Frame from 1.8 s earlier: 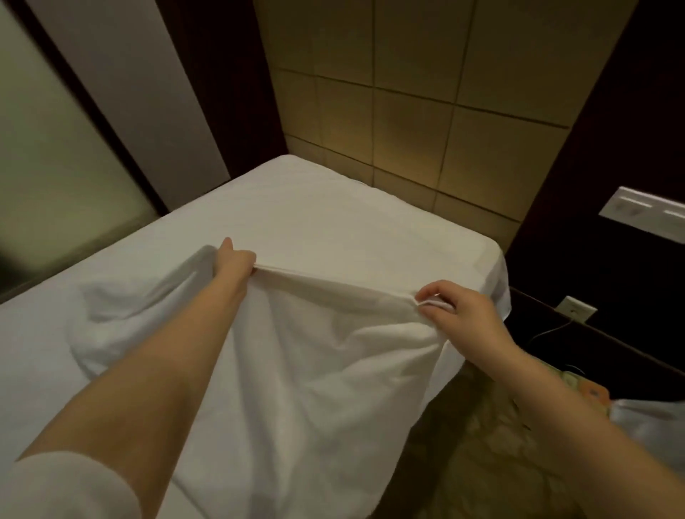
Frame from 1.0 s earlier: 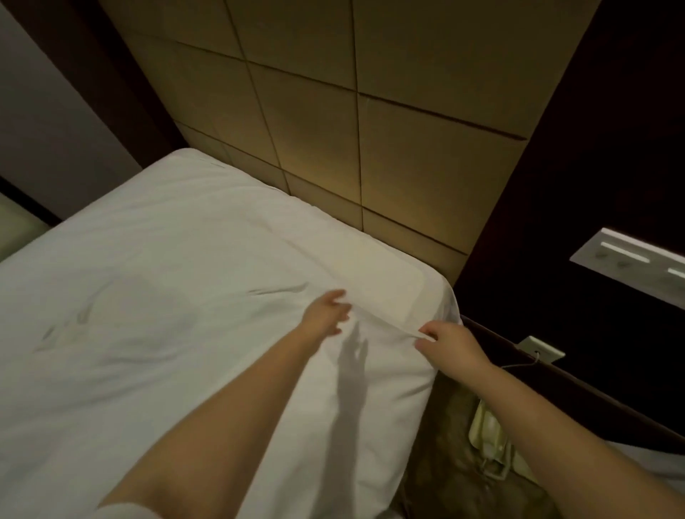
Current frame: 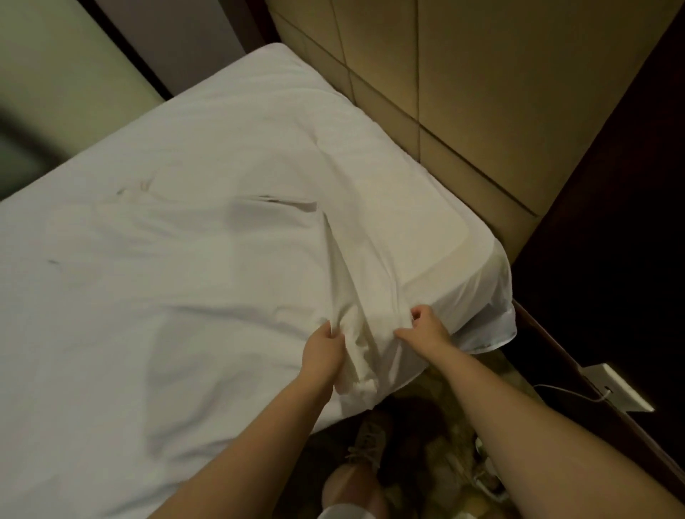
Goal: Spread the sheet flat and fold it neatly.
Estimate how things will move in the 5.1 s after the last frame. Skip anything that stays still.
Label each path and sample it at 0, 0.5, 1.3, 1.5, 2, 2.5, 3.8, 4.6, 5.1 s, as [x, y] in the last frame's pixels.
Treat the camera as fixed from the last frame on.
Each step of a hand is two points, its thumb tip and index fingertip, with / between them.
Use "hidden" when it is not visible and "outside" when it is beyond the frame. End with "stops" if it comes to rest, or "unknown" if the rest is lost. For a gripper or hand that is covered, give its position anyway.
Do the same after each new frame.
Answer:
white sheet: [241, 294] [220, 311] [28, 345] outside outside outside outside outside outside
left hand: [340, 334]/[353, 331] [303, 340]/[291, 314] [49, 408]/[107, 349] outside outside outside outside unknown
right hand: [394, 330]/[408, 313] [382, 353]/[392, 342] [210, 337]/[228, 324] [46, 335]/[105, 337] outside outside outside outside outside

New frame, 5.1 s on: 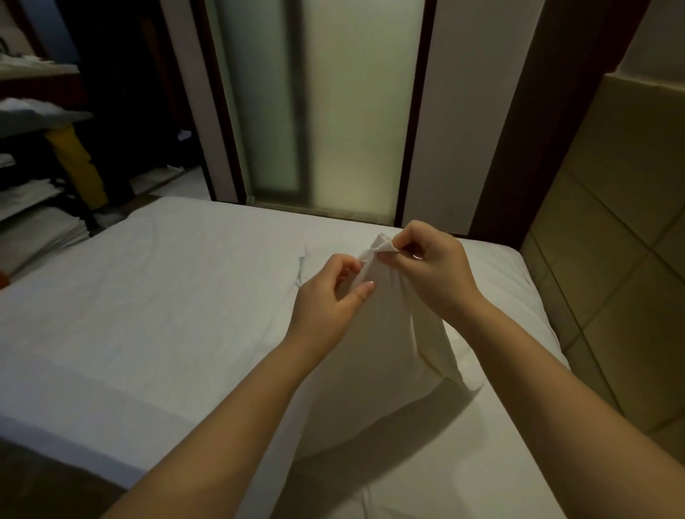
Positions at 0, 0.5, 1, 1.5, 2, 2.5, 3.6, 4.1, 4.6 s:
white sheet: [369, 353] [371, 331] [362, 364] [387, 383] [409, 399] [402, 383] [393, 377] [401, 355] [397, 385]
left hand: [373, 274]/[364, 267] [345, 312]/[340, 317] [397, 289]/[396, 294] [363, 330]/[365, 338] [401, 323]/[385, 340] [363, 346]/[353, 353] [364, 370]/[348, 401] [419, 387]/[403, 378] [354, 375]/[344, 369]
right hand: [377, 250]/[389, 251] [424, 213]/[432, 225] [402, 251]/[410, 257] [426, 283]/[440, 290] [420, 295]/[432, 303] [435, 281]/[443, 289] [485, 256]/[491, 267] [456, 255]/[466, 264] [485, 263]/[494, 275]

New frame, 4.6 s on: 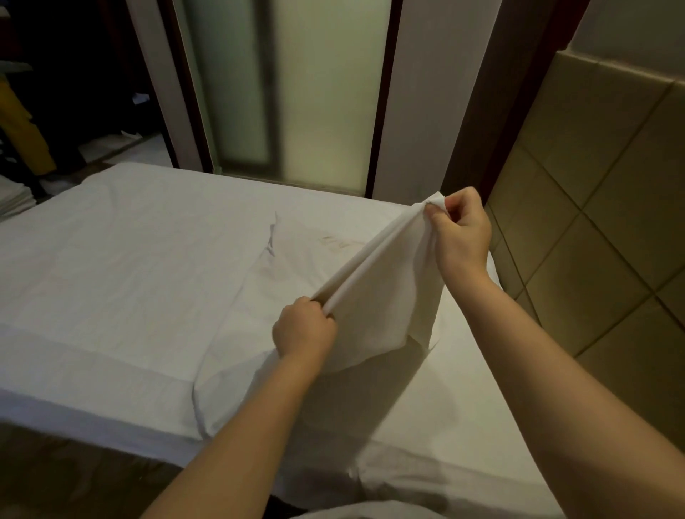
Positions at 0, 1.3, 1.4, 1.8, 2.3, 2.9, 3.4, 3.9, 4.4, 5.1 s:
white sheet: [359, 310] [310, 282] [303, 285] [261, 284] [243, 306] [274, 314] [298, 319] [323, 327] [306, 317] [248, 336]
left hand: [321, 309]/[313, 306] [228, 269]/[234, 274] [228, 260]/[237, 263] [248, 270]/[244, 275] [247, 273]/[236, 293] [266, 298]/[256, 300] [309, 322]/[287, 311] [304, 302]/[290, 301] [238, 348]/[238, 349] [90, 336]/[107, 334]
right hand: [433, 199]/[439, 209] [418, 164]/[421, 170] [434, 167]/[437, 172] [336, 210]/[332, 193] [233, 285]/[252, 284] [265, 253]/[287, 269] [272, 263]/[294, 279] [286, 271]/[314, 286] [317, 256]/[346, 279] [329, 360]/[354, 361]

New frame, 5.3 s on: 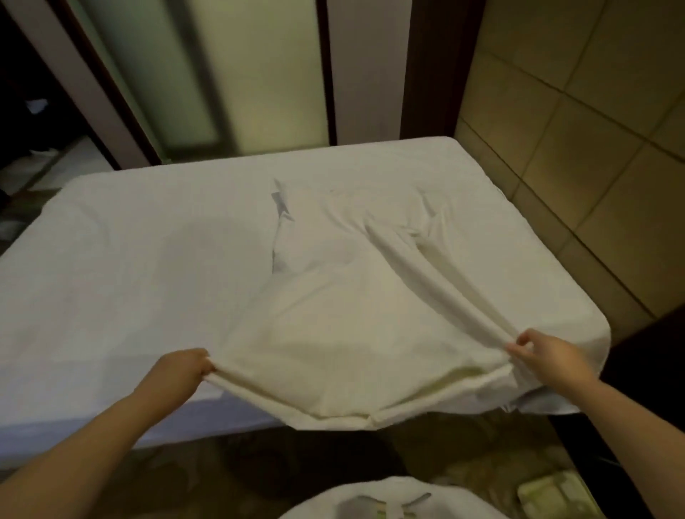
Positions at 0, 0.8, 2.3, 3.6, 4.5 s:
white sheet: [364, 305] [381, 346] [386, 353] [354, 151] [361, 273]
left hand: [195, 381]/[210, 384] [205, 471]/[214, 453] [301, 356]/[309, 353] outside [236, 265]/[241, 263]
right hand: [502, 342]/[516, 350] [586, 423]/[601, 470] [529, 341]/[532, 354] outside [452, 239]/[450, 246]

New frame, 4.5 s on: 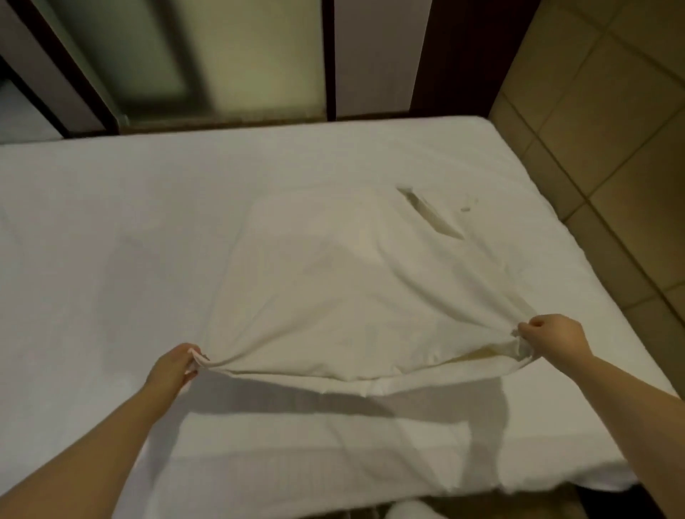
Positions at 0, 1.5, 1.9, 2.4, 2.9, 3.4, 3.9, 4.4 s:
white sheet: [364, 294] [366, 363] [366, 363] [345, 357] [339, 345] [354, 406] [356, 417] [341, 255]
left hand: [194, 352]/[201, 355] [330, 358]/[326, 337] [323, 269]/[315, 254] [260, 230]/[244, 255] [269, 231]/[271, 223] [273, 314]/[280, 317] [312, 305]/[303, 308] [275, 134]/[249, 131]
right hand: [524, 335]/[524, 351] [447, 337]/[450, 314] [426, 254]/[438, 239] [408, 224]/[420, 218] [413, 221]/[413, 226] [428, 300]/[426, 298] [400, 301]/[406, 295] [372, 149]/[381, 115]

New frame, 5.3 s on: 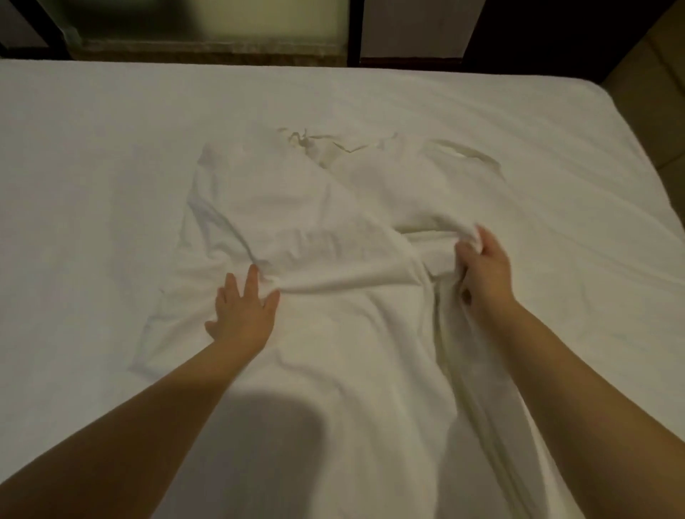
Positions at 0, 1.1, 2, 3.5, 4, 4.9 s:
white sheet: [348, 316] [379, 301] [398, 294] [380, 286] [373, 280] [400, 283]
left hand: [273, 287]/[250, 264] [380, 245]/[368, 228] [385, 249]/[371, 228] [384, 218]/[374, 199] [382, 213]/[374, 192] [381, 215]/[375, 204]
right hand: [457, 245]/[456, 234] [472, 221]/[485, 225] [595, 128]/[622, 116] [438, 184]/[463, 152] [562, 160]/[570, 177] [337, 170]/[341, 168]

